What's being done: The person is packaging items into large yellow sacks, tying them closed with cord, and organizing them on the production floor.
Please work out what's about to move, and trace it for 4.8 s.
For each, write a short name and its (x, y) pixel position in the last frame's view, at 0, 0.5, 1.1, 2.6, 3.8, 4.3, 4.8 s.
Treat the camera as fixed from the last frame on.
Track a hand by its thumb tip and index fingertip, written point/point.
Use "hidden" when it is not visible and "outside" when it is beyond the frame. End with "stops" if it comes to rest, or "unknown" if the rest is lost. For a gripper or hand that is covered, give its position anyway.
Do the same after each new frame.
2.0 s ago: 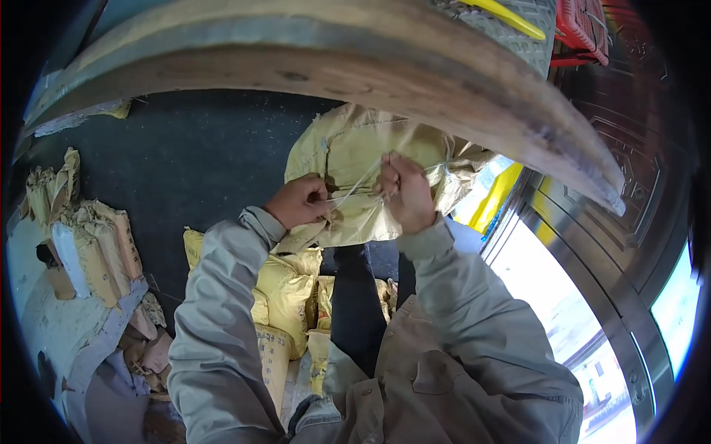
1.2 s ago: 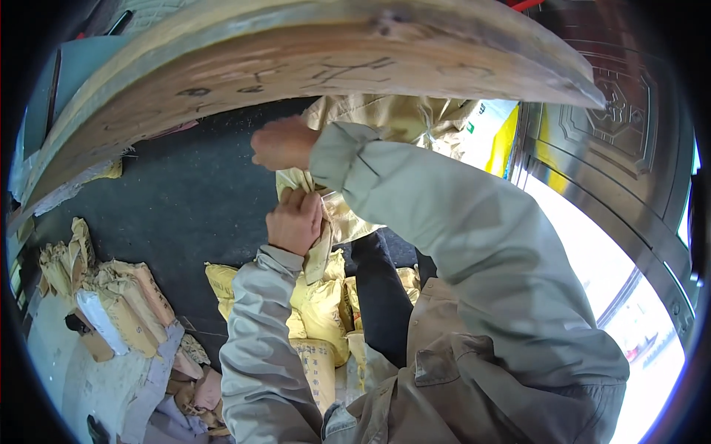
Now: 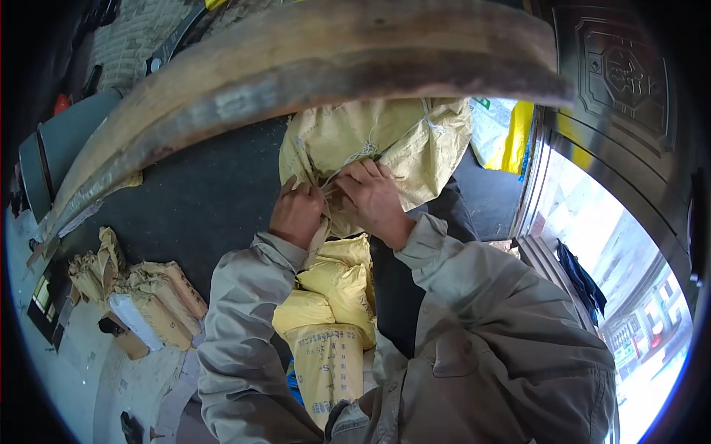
white tying cord: (330, 184) (318, 198) (316, 201) (334, 194) (323, 194) stops
left hand: (314, 203)/(313, 201) (286, 196)/(294, 203) (263, 208)/(268, 210) (330, 191)/(329, 193) (316, 195)/(319, 186) (318, 198)/(310, 200) (309, 191)/(311, 190)
right hand: (347, 194)/(342, 182) (343, 195)/(341, 189) (347, 190)/(347, 188) (342, 192)/(336, 183) (334, 183)/(329, 175) (324, 188)/(327, 189) (319, 188)/(321, 189)

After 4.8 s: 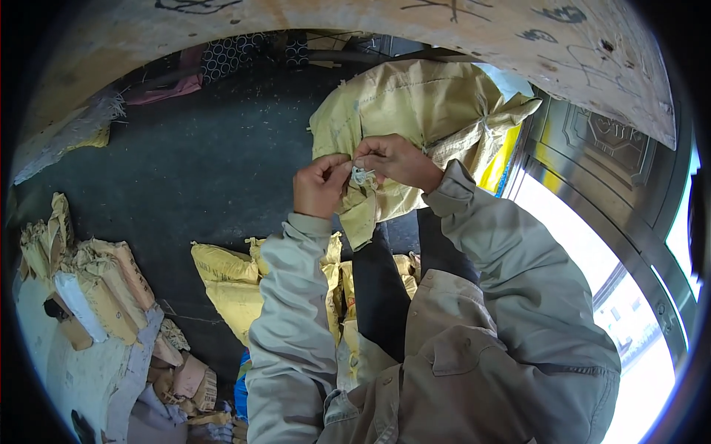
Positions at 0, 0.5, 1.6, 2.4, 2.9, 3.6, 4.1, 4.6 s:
filled yellow sack: (405, 120) (405, 120) (399, 129) (215, 301) (127, 351) (61, 306) (48, 277) (57, 361)
left hand: (348, 164)/(348, 164) (353, 170)/(350, 171) (341, 143)/(363, 141) (200, 320)/(221, 318) (159, 395)/(163, 387) (72, 333)/(73, 328) (57, 276)/(64, 279) (72, 383)/(71, 380)
right hand: (359, 164)/(357, 165) (366, 156)/(356, 147) (490, 106)/(485, 112) (188, 278)/(222, 285) (71, 339)/(84, 342) (28, 277)/(35, 287) unknown

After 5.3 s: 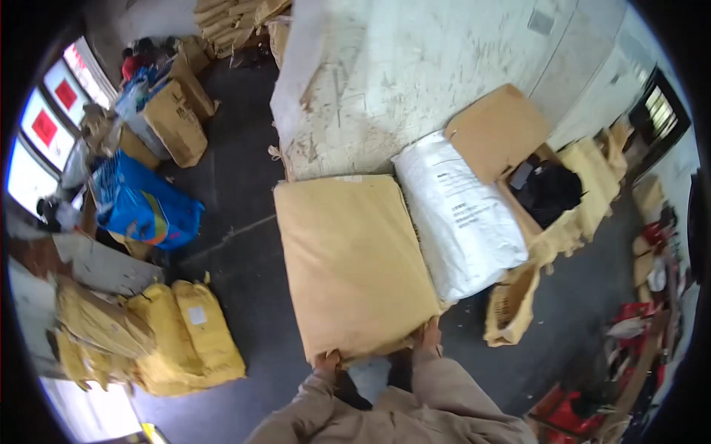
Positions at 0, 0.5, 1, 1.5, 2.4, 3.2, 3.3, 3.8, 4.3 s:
filled yellow sack: (355, 264) (367, 253) (364, 258) (356, 255) (363, 245) stops
left hand: (367, 357)/(365, 348) (366, 350)/(361, 343) (358, 373)/(362, 367) (286, 306)/(299, 305) (332, 229)/(322, 218) (385, 225)/(385, 207) (402, 255)/(405, 239) (413, 248)/(416, 230) (387, 281)/(409, 266)
right hand: (443, 309)/(432, 301) (464, 309)/(463, 321) (462, 236)/(456, 244) (410, 230)/(408, 231) (402, 230)/(406, 217) (409, 258)/(428, 243) (413, 266)/(434, 253) (419, 286)/(423, 277) (268, 427)/(270, 424)

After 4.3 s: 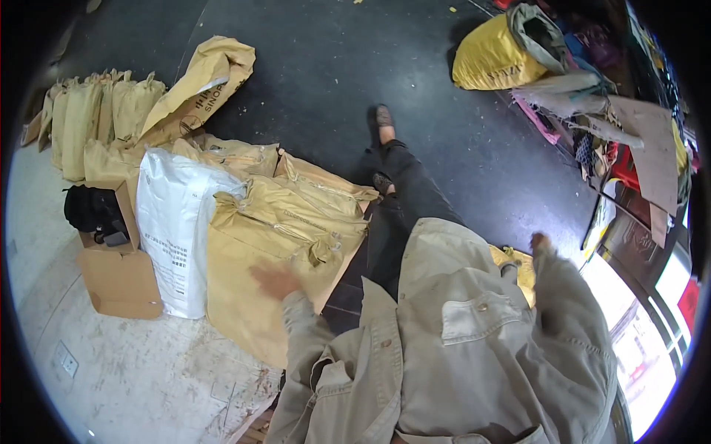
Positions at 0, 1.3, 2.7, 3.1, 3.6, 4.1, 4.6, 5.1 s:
white and yellow fish-print sack: hidden (606, 219) (606, 219) (606, 219) (606, 219) (611, 220) (630, 252) (633, 247)
right hand: (494, 255)/(491, 251) (551, 270)/(547, 269) (612, 285)/(611, 283) (607, 283)/(605, 283) (597, 251)/(596, 251) (611, 243)/(611, 241) (630, 266)/(633, 262) (634, 275)/(637, 273)

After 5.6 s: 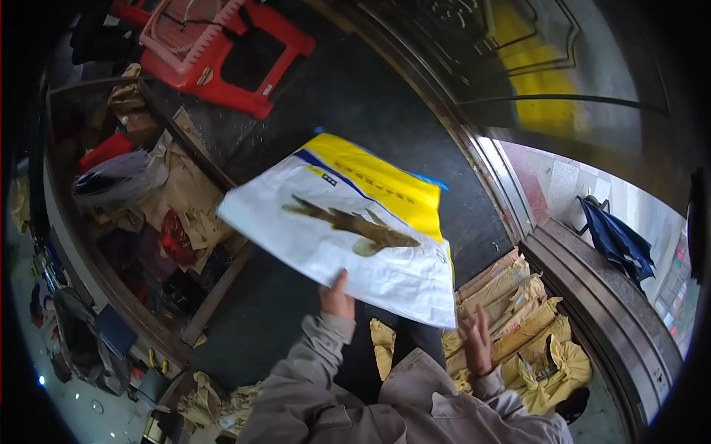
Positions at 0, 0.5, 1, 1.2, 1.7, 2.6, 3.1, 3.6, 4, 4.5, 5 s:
white and yellow fish-print sack: (350, 222) (317, 225) (331, 170) (338, 163) (342, 176) (341, 173) (335, 167) (359, 180) (356, 158) (332, 179) (335, 164)
left hand: (344, 272)/(340, 261) (335, 265)/(338, 249) (357, 251)/(364, 239) (370, 225)/(379, 223) (342, 244)/(355, 250) (325, 244)/(325, 245) (300, 242)/(295, 243) (286, 215)/(274, 212) (312, 135)/(294, 112) (252, 187)/(235, 177) (252, 139)/(241, 133)
right hand: (464, 328)/(465, 313) (448, 230)/(449, 219) (453, 208)/(455, 196) (432, 177)/(433, 171) (429, 164)/(440, 154) (413, 155)/(423, 149) (414, 171)/(418, 166) (448, 256)/(451, 249) (305, 259)/(304, 258) (394, 213)/(406, 213) (379, 208)/(379, 212)

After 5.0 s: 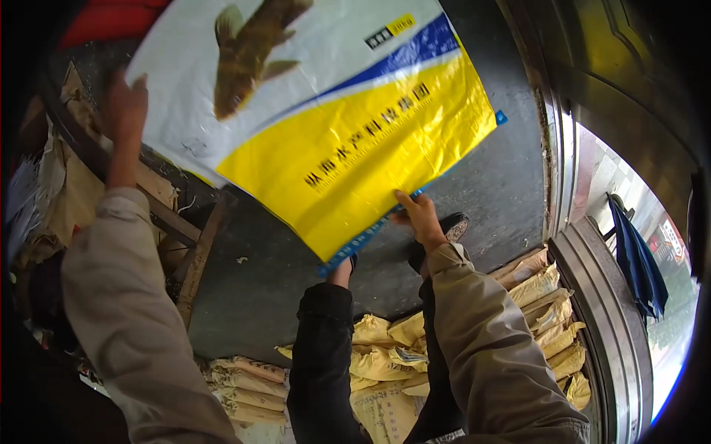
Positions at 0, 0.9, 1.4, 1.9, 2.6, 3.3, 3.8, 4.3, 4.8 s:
white and yellow fish-print sack: (322, 111) (294, 80) (294, 80) (294, 80) (294, 80) hidden hidden hidden hidden
left hand: (149, 78)/(132, 73) (377, 330)/(354, 311) unknown
right hand: (400, 193)/(396, 196) (488, 328)/(494, 311) (518, 368)/(518, 347) unknown

